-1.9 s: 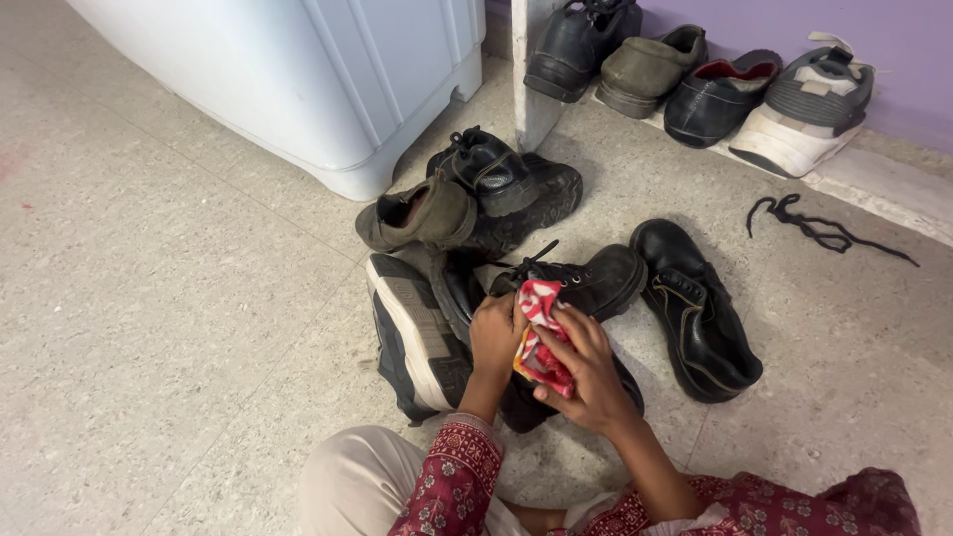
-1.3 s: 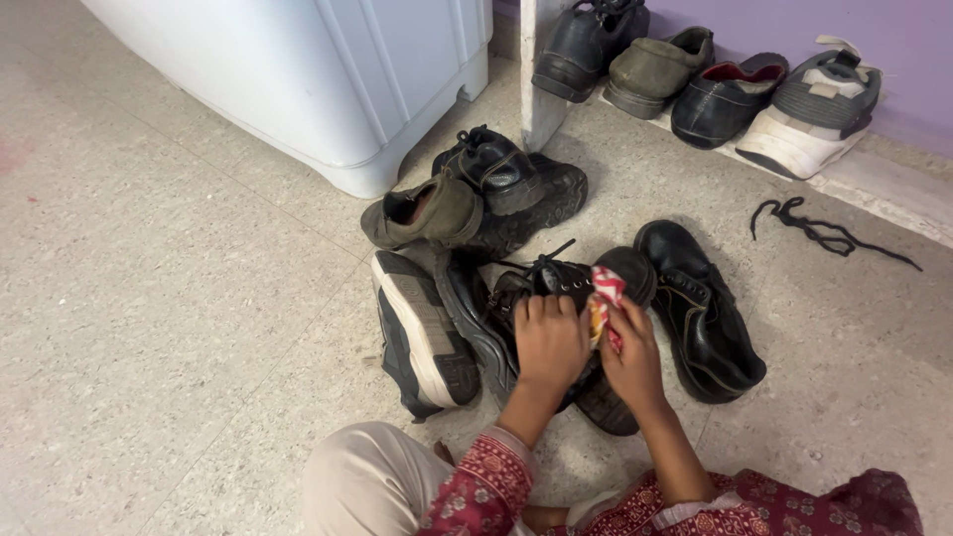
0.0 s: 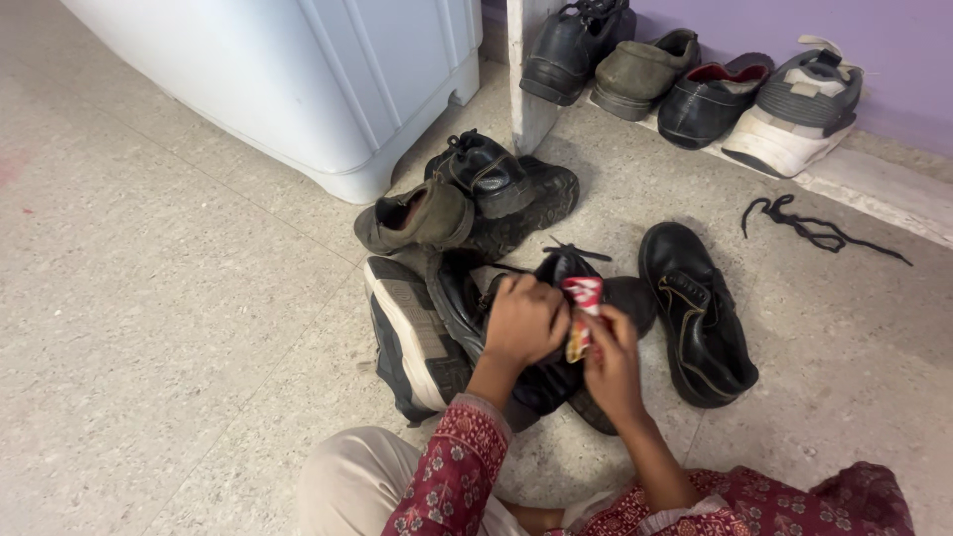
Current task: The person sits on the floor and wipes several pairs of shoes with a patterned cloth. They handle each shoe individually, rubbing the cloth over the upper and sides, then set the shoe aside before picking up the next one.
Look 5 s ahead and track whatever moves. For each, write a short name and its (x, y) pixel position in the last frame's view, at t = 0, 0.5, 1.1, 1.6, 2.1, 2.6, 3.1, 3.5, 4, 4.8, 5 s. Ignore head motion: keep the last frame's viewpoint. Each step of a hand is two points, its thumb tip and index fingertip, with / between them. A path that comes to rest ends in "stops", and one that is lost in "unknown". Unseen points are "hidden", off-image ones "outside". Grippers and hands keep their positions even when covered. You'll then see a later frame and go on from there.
red and white patterned cloth: (581, 310) (570, 313) (599, 309) (581, 313) (569, 316) (579, 312) (578, 316) (595, 320) (618, 312) (640, 319) (599, 326)
left hand: (565, 308)/(552, 307) (562, 301)/(549, 303) (566, 304)/(552, 305) (564, 300)/(549, 302) (563, 299)/(550, 301) (565, 305)/(552, 307) (567, 311)/(553, 312) (578, 337)/(556, 315) (593, 297)/(569, 285) (582, 293)/(560, 287) (577, 291)/(560, 288)
right hand: (594, 346)/(582, 310) (582, 348)/(574, 316) (605, 344)/(600, 309) (591, 350)/(585, 314) (579, 355)/(576, 321) (585, 348)/(589, 308) (597, 344)/(590, 308) (608, 350)/(600, 306) (625, 329)/(636, 294) (633, 338)/(643, 306) (597, 352)/(596, 325)

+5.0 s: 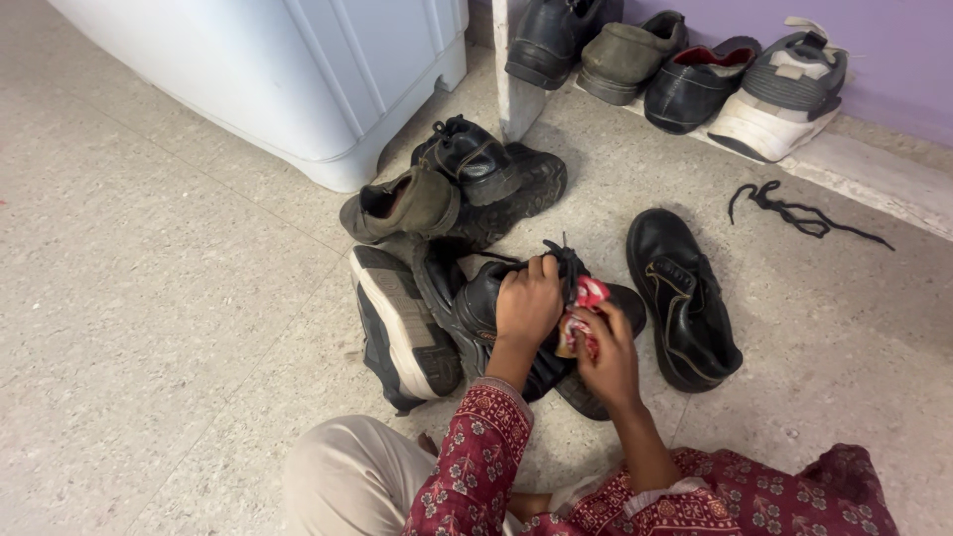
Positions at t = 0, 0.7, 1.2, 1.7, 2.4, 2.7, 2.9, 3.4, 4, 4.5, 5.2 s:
red and white patterned cloth: (584, 313) (649, 312) (616, 305) (611, 301) (620, 303) (631, 289) (619, 284) (612, 303) (624, 314) (569, 306) (567, 305)
black lace-up ankle boot: (554, 307) (558, 312) (554, 310) (551, 306) (552, 308) (540, 279) (539, 309) stops
left hand: (562, 278)/(545, 275) (579, 306)/(547, 283) (581, 309)/(553, 285) (576, 319)/(552, 281) (581, 321)/(568, 288) (549, 320)/(559, 306) (531, 352)/(536, 325) (536, 341)/(537, 324) (537, 342)/(538, 324) (540, 344)/(544, 325) (536, 351)/(538, 334)
right hand: (582, 338)/(581, 311) (636, 330)/(647, 303) (608, 334)/(609, 293) (607, 329)/(605, 292) (617, 319)/(619, 289) (631, 312)/(630, 275) (612, 306)/(615, 275) (591, 331)/(607, 291) (593, 342)/(624, 301) (563, 340)/(562, 301) (549, 338)/(560, 299)

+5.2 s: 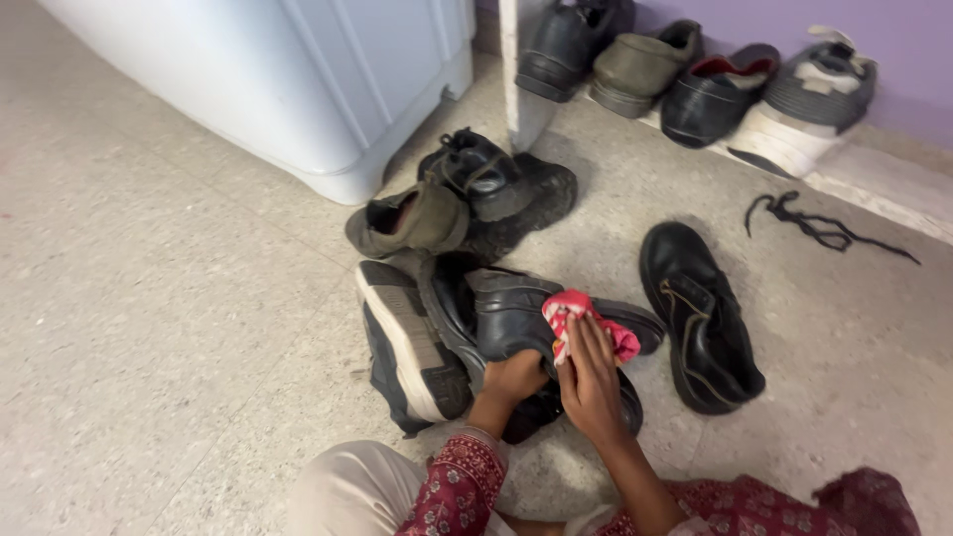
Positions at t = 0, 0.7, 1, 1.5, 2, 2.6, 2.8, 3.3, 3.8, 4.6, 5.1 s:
red and white patterned cloth: (581, 323) (598, 321) (583, 327) (633, 328) (645, 318) (707, 316) (676, 308) (650, 309) (605, 343) (559, 341) (572, 334)
black lace-up ankle boot: (548, 320) (545, 322) (547, 321) (552, 318) (564, 291) (671, 283) (651, 272) (645, 259) (598, 269) (556, 325) (556, 325)
left hand: (549, 368)/(550, 349) (545, 369)/(541, 353) (544, 370)/(542, 357) (518, 310)/(534, 303) (495, 260)/(533, 250) (671, 297)/(684, 305) (620, 282)/(619, 283) (608, 256)/(623, 243) (574, 245)/(579, 245) (523, 335)/(517, 348) (529, 335)/(523, 328)
right hand: (563, 356)/(574, 317) (591, 347)/(593, 310) (575, 356)/(564, 323) (621, 346)/(645, 310) (638, 337)/(656, 300) (667, 334)/(708, 301) (642, 333)/(676, 297) (624, 337)/(645, 302) (614, 353)/(615, 330) (563, 368)/(541, 346) (546, 387)/(561, 321)

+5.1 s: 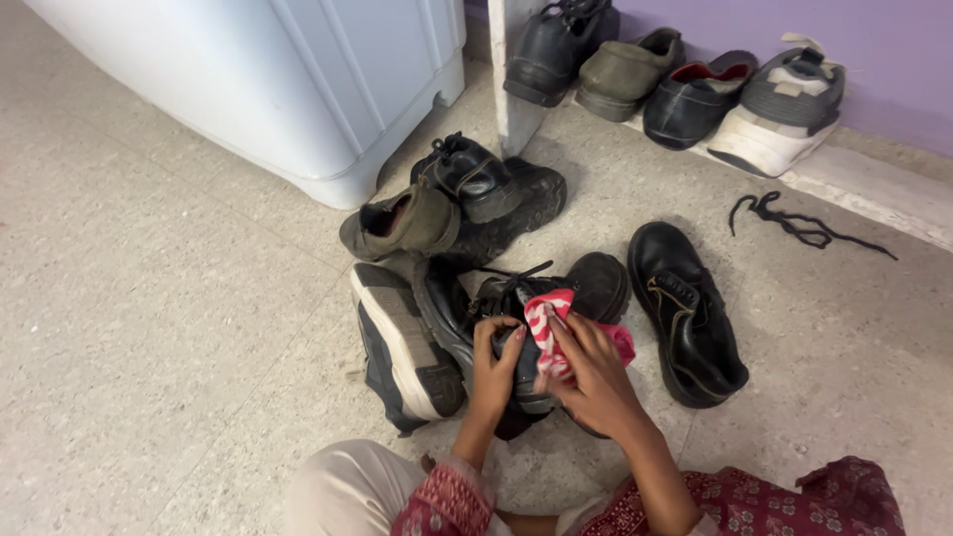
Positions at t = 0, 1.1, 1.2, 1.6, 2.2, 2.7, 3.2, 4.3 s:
red and white patterned cloth: (561, 329) (937, 337) outside (893, 201) (862, 245) (724, 311) (685, 366) (549, 299)
black lace-up ankle boot: (545, 320) (912, 239) (937, 198) (864, 139) (875, 153) stops
black low shoe with yellow stitching: (686, 314) (686, 314) (686, 314) (686, 314) (686, 314) (683, 295) (678, 306) (568, 302)
left hand: (520, 332)/(514, 325) (917, 363)/(916, 272) outside (877, 208)/(877, 138) (799, 267)/(828, 212) (680, 370)/(690, 338) (689, 391)/(671, 357) (528, 342)/(526, 338)
right hand: (536, 381)/(551, 316) (843, 384)/(926, 302) (909, 327)/outside (855, 216)/(929, 148) (803, 260)/(884, 219) (694, 342)/(717, 313) (689, 337)/(700, 335) (538, 335)/(558, 303)

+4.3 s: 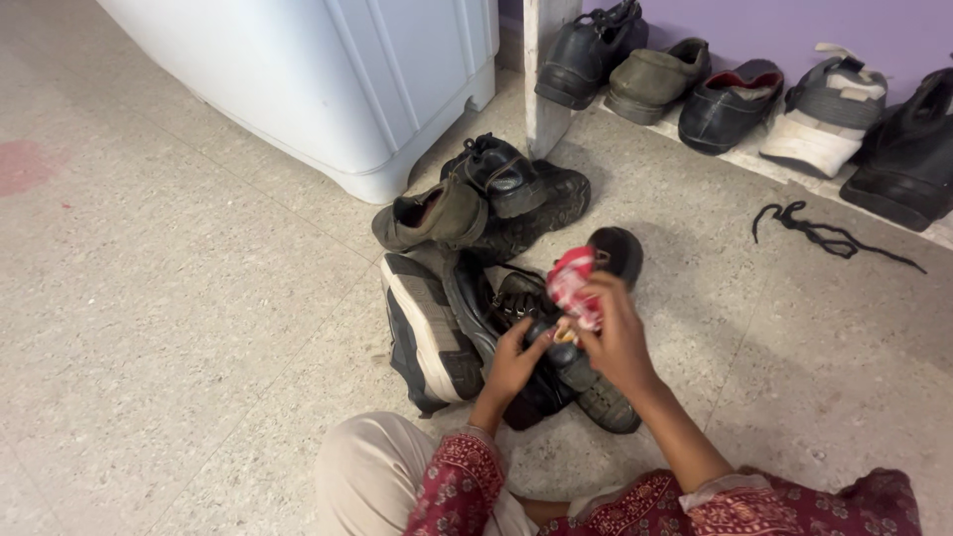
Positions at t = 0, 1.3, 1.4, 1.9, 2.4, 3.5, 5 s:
red and white patterned cloth: (575, 290) (563, 320) (567, 316) (594, 305) (571, 308) (653, 289) (636, 304)
black low shoe with yellow stitching: (593, 295) (585, 297) (586, 298) (581, 303) (586, 296) (573, 323) (579, 320)
left hand: (551, 334)/(549, 331) (549, 334)/(549, 328) (550, 332)/(550, 333) (550, 332)/(551, 335) (551, 334)/(550, 333) (550, 313)/(542, 306) (582, 307)/(563, 305)
right hand: (563, 324)/(583, 294) (566, 394)/(553, 329) (576, 377)/(559, 322) (583, 344)/(578, 304) (574, 358)/(558, 313) (645, 312)/(649, 278) (636, 327)/(632, 292)

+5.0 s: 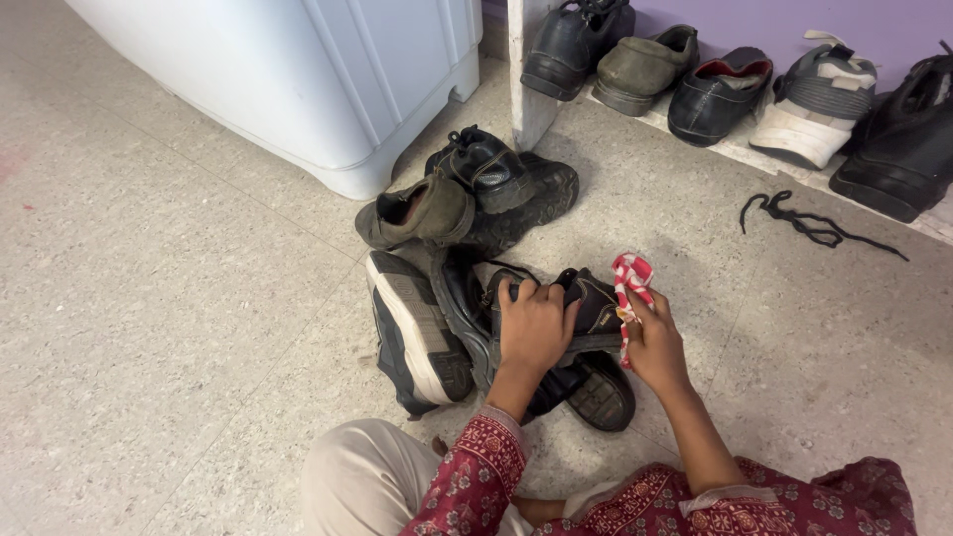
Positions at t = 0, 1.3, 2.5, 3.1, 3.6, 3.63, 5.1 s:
red and white patterned cloth: (630, 298) (625, 296) (627, 284) (642, 331) (584, 303) (590, 302) (642, 295)
black low shoe with yellow stitching: (573, 317) (555, 295) (564, 302) (569, 303) (574, 313) (573, 315) (577, 321)
left hand: (576, 303)/(556, 301) (580, 295)/(568, 286) (608, 277)/(578, 298) (593, 290)/(598, 302) (587, 334)/(588, 344) (588, 333)/(588, 341) (576, 321)/(576, 325)
right hand: (629, 321)/(625, 286) (631, 309)/(635, 281) (633, 345)/(627, 297) (646, 313)/(664, 292) (607, 346)/(573, 315) (614, 344)/(584, 308) (629, 343)/(622, 296)

